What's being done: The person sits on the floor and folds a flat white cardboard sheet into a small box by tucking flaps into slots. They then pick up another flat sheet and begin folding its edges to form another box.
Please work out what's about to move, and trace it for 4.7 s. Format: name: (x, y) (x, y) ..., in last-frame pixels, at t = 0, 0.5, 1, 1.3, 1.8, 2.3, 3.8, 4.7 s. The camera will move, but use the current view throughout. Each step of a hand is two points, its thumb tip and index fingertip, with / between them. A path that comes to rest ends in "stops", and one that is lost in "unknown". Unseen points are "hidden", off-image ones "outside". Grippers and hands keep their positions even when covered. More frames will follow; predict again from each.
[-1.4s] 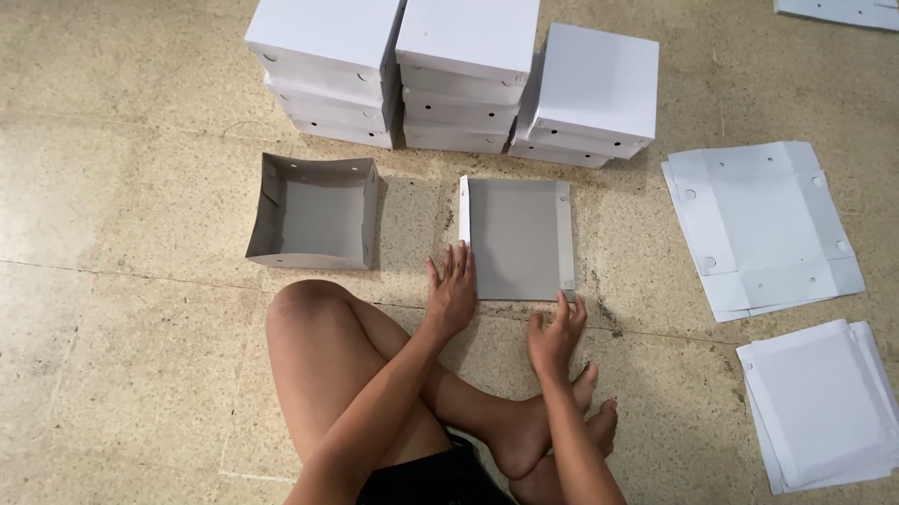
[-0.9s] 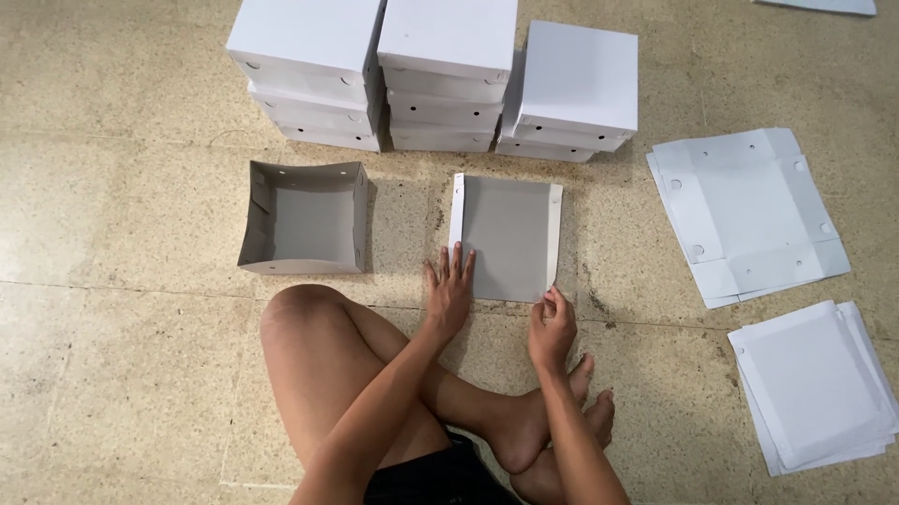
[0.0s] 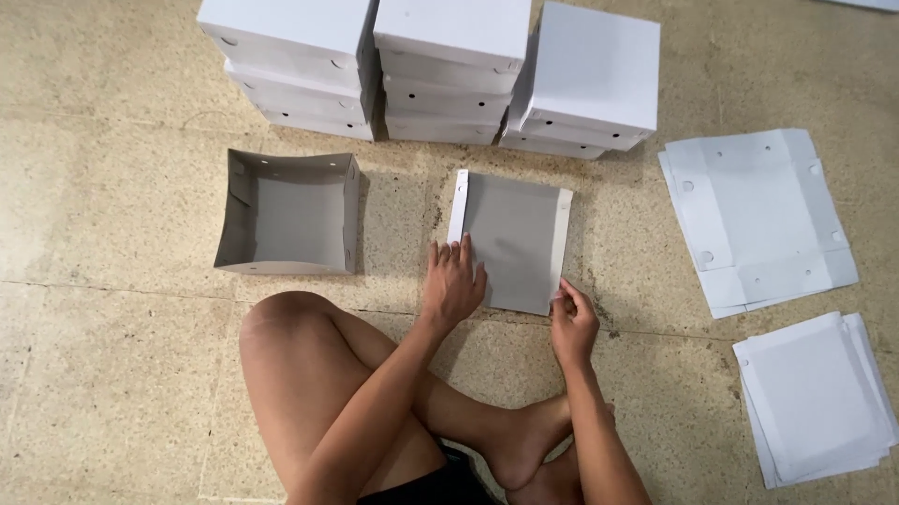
white and grey cardboard lid sheet: (510, 243) (504, 236) (493, 234) (494, 234) (492, 229) (491, 232) (499, 251) (498, 241)
left hand: (484, 266)/(467, 236) (490, 273)/(476, 235) (517, 309)/(529, 276) (518, 307)/(530, 277) (519, 306)/(534, 274) (524, 303)/(535, 284) (437, 297)/(438, 276) (426, 288)/(431, 291)
right hand: (562, 296)/(564, 280) (541, 294)/(541, 278) (533, 296)/(530, 279) (540, 273)/(542, 268) (540, 222)/(545, 189) (537, 225)/(544, 190) (544, 335)/(546, 304) (543, 309)/(547, 308)

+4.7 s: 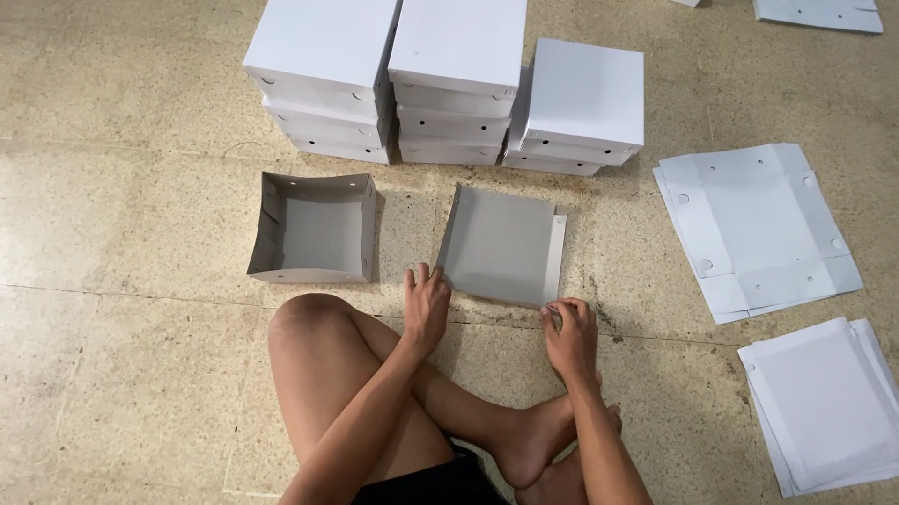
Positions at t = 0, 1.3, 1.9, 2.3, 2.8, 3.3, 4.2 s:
left hand: (436, 290)/(441, 293) (434, 284)/(435, 280) (427, 276)/(431, 278) (436, 280)/(437, 275) (434, 280)/(419, 278) (439, 283)/(423, 279) (442, 292)/(447, 275)

